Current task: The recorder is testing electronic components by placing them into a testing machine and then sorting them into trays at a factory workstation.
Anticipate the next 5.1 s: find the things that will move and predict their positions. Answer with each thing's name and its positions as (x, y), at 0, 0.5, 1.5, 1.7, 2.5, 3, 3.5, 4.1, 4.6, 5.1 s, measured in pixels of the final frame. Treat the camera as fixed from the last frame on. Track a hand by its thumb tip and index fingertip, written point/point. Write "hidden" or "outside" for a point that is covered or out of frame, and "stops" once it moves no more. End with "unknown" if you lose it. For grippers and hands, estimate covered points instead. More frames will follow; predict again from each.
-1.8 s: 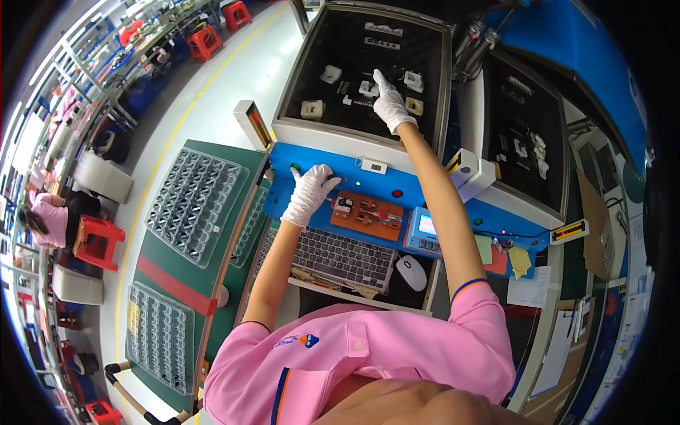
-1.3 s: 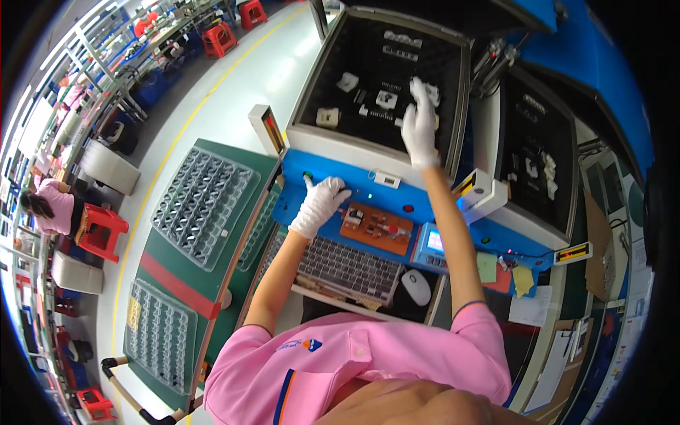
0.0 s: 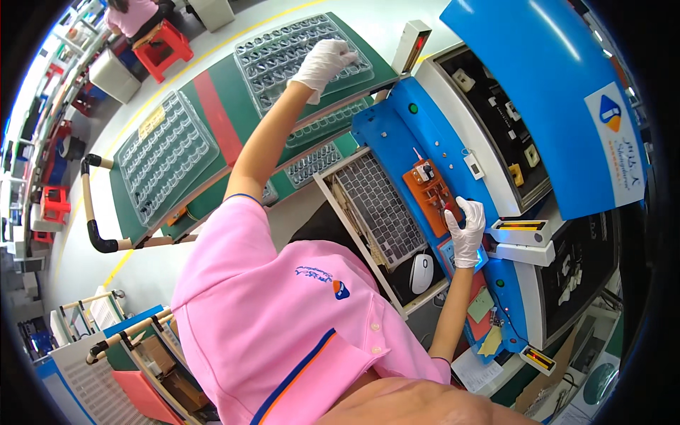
red-handled toggle clamp lever: (443, 207) (443, 207) (443, 207) (446, 210) (456, 220) (463, 227) (444, 201) (452, 218) stops
small black electronic component: (569, 266) (569, 266) (569, 266) (569, 266) (569, 266) (569, 266) (569, 266) (575, 263) (579, 261) (552, 270)
small black electronic component: (424, 172) (424, 172) (424, 172) (424, 172) (420, 162) hidden hidden hidden (572, 261) (567, 263)
small black electronic component: hidden hidden hidden hidden (398, 176) (429, 174) stops
left hand: (356, 58)/(347, 57) (348, 57)/(343, 54) (134, 178)/(134, 180) (138, 178)/(138, 178) (393, 179)/(403, 174) (426, 173)/(434, 169) (431, 168)/(440, 167) (562, 274)/(580, 261) (576, 262)/(580, 259) (470, 285)/(475, 282)
right hand: (448, 209)/(457, 199) (450, 202)/(471, 181) (467, 214)/(464, 202) (454, 200)/(452, 187) (423, 164)/(425, 159) (475, 231)/(479, 221) (448, 194)/(451, 185) (575, 275)/(580, 271) (568, 257)/(572, 254) (574, 277)/(587, 267)

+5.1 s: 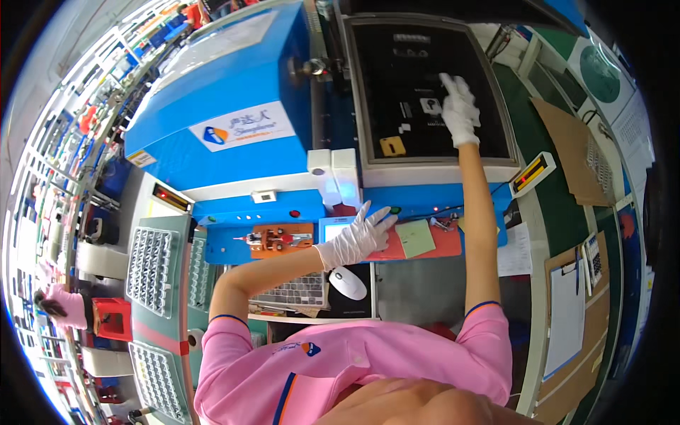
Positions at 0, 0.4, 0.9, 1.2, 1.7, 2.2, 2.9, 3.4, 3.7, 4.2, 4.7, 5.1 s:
small black electronic component: hidden hidden hidden hidden hidden hidden hidden (235, 129) (250, 122) (238, 164) (227, 212) (229, 216)
small black electronic component: (417, 134) (404, 176) (385, 231) (275, 289) (246, 284) (245, 247) (257, 236) stops
small black electronic component: (255, 239) (255, 239) (255, 239) (255, 239) (255, 239) (255, 238) (305, 230) (272, 172) (270, 112) (261, 121) (244, 127) (244, 127)
left hand: (383, 243)/(385, 235) (371, 234)/(375, 227) (382, 237)/(387, 228) (276, 287)/(285, 282) (247, 288)/(252, 278) (253, 249)/(248, 240) (264, 234)/(259, 225) (241, 190)/(245, 170) (253, 123)/(258, 113) (210, 137)/(203, 130) (242, 210)/(239, 204) (240, 210)/(237, 205)
right hand: (450, 98)/(444, 76) (468, 204)/(487, 191) (472, 197)/(488, 182) (306, 237)/(297, 223) (299, 226)/(292, 217) (264, 234)/(247, 227) (311, 233)/(299, 219) (272, 177)/(266, 166) (266, 110)/(269, 104) (256, 119)/(258, 115) (263, 169)/(259, 160) (305, 210)/(307, 203)

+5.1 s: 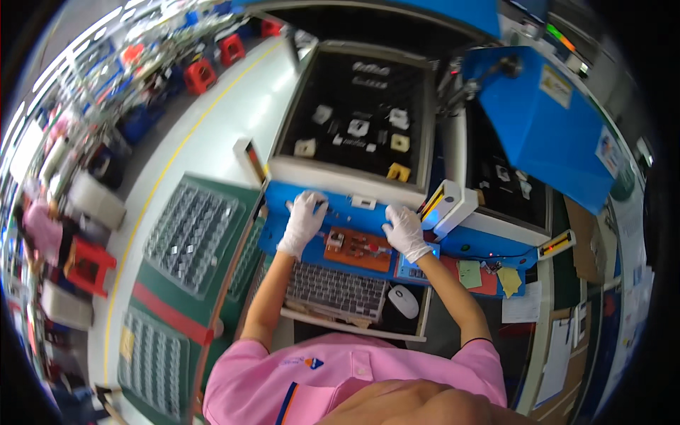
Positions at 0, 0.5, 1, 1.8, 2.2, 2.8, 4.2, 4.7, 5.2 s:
small black electronic component: (318, 205) (206, 208) (211, 212) hidden hidden hidden hidden hidden hidden
small black electronic component: (336, 237) (336, 237) (336, 237) (336, 237) (336, 237) (341, 229) hidden (507, 167) (501, 172)
small black electronic component: hidden hidden hidden hidden (139, 371) (329, 220) (337, 235) stops
left hand: (323, 203)/(323, 198) (215, 204)/(212, 205) (215, 206)/(210, 209) (163, 396)/(160, 395) (146, 376)/(138, 367) (338, 219)/(334, 212) (511, 191)/(519, 178) (498, 173)/(499, 165) (462, 264)/(468, 256)
right hand: (386, 224)/(391, 218) (372, 244)/(371, 233) (378, 238)/(378, 236) (383, 235)/(377, 229) (354, 230)/(345, 220) (342, 234)/(339, 227) (522, 176)/(523, 173) (504, 163)/(506, 158) (499, 173)/(501, 163)

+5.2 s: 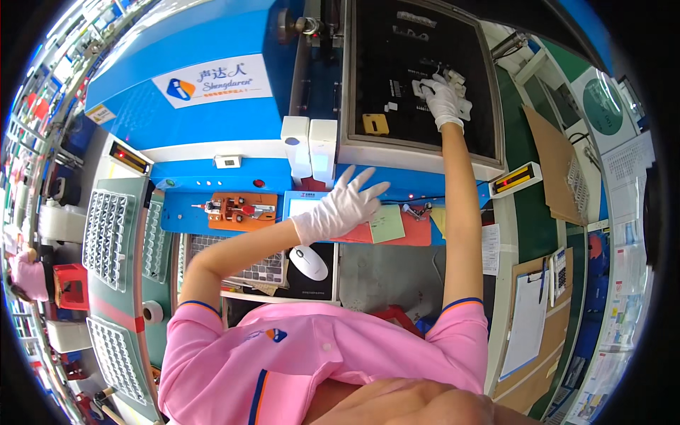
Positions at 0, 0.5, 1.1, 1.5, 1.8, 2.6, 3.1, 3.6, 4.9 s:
red-handled toggle clamp lever: (263, 210) (263, 210) hidden hidden hidden (270, 209) (241, 206) (256, 211) (256, 211)
small black electronic component: hidden hidden (282, 225) (189, 261) (196, 244) (214, 205) stops
small black electronic component: hidden hidden hidden hidden hidden hidden hidden (234, 78) (191, 181)
small black electronic component: (215, 207) (215, 207) (215, 207) (215, 207) (215, 207) (270, 200) (238, 202) (244, 66) (209, 87)
left hand: (370, 213)/(376, 201) (355, 210)/(362, 202) (290, 234)/(292, 221) (189, 258)/(188, 249) (201, 247)/(196, 235) (223, 204)/(216, 197) (211, 193)/(207, 179) (235, 79)/(238, 68) (197, 174)/(197, 166)
right hand: (424, 89)/(426, 78) (461, 196)/(484, 188) (333, 193)/(332, 166) (254, 217)/(241, 207) (243, 199)/(233, 192) (272, 199)/(262, 188) (240, 202)/(233, 191) (244, 64)/(246, 56) (271, 176)/(270, 166)

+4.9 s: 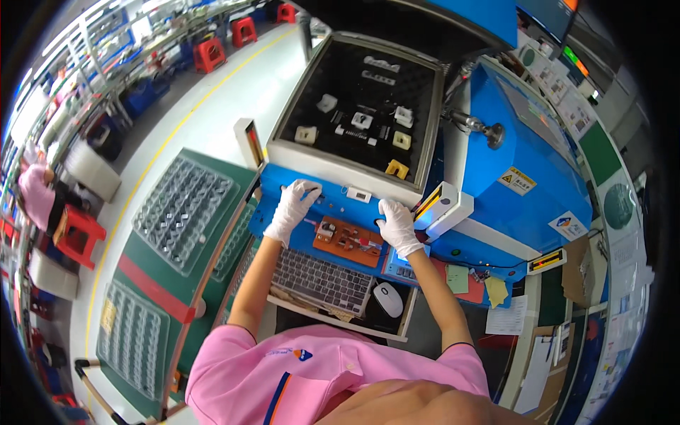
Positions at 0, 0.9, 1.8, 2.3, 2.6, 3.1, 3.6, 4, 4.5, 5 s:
clear plastic compartment tray: (132, 339) (132, 339) (132, 339) (132, 339) (132, 339) (132, 339) (132, 339) (132, 339) (139, 337) (306, 350)
red-handled toggle clamp lever: (371, 246) (371, 246) (371, 246) (371, 246) (374, 246) (380, 245) (386, 243) (351, 234) (370, 242) (370, 242)
small black electronic component: (326, 229) (326, 229) (326, 229) (326, 229) (326, 229) hidden hidden hidden (384, 226) (382, 225)
small black electronic component: (308, 193) (204, 192) hidden hidden hidden hidden hidden hidden hidden hidden
left hand: (318, 189)/(319, 183) (208, 190)/(202, 195) (132, 377)/(130, 376) (140, 382)/(134, 378) (129, 380)/(120, 373) (324, 232)/(323, 221) (333, 226)/(333, 216) (316, 229)/(312, 210) (177, 359)/(157, 345) (305, 381)/(291, 367)
right hand: (380, 218)/(384, 210) (372, 234)/(373, 232) (355, 238)/(344, 223) (375, 234)/(368, 224) (342, 221)/(334, 211) (357, 221)/(351, 212) (396, 248)/(393, 239) (354, 237)/(351, 221) (384, 226)/(381, 211) (382, 222)/(378, 212)

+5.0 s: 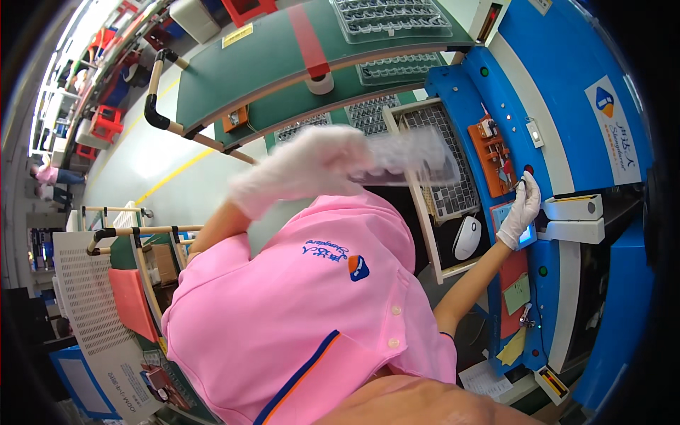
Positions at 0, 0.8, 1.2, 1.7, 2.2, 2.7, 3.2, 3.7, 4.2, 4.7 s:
clear plastic compartment tray: (402, 157) (275, 110) hidden hidden hidden hidden hidden hidden (287, 88) (287, 88)
small black electronic component: hidden hidden hidden hidden (601, 285) (621, 274) (605, 252) (575, 220) (523, 178) (404, 23)
small black electronic component: (521, 183) (520, 188) (541, 212) (586, 265) (607, 302) (606, 281) (604, 286) (604, 286) hidden hidden
left hand: (357, 191)/(363, 166) (298, 109)/(298, 95) (410, 126)/(421, 110) (597, 303)/(611, 294) (602, 288)/(603, 290) (623, 275)/(627, 273) (512, 255)/(517, 260) (507, 257)/(514, 260) (525, 181)/(529, 184) (405, 23)/(402, 23)
right hand: (522, 182)/(526, 171) (520, 187)/(523, 176) (546, 213)/(552, 206) (598, 326)/(600, 328) (605, 299)/(611, 301) (603, 279)/(608, 278) (606, 303)/(619, 299) (532, 348)/(533, 372) (524, 338)/(527, 364) (550, 269)/(558, 278)

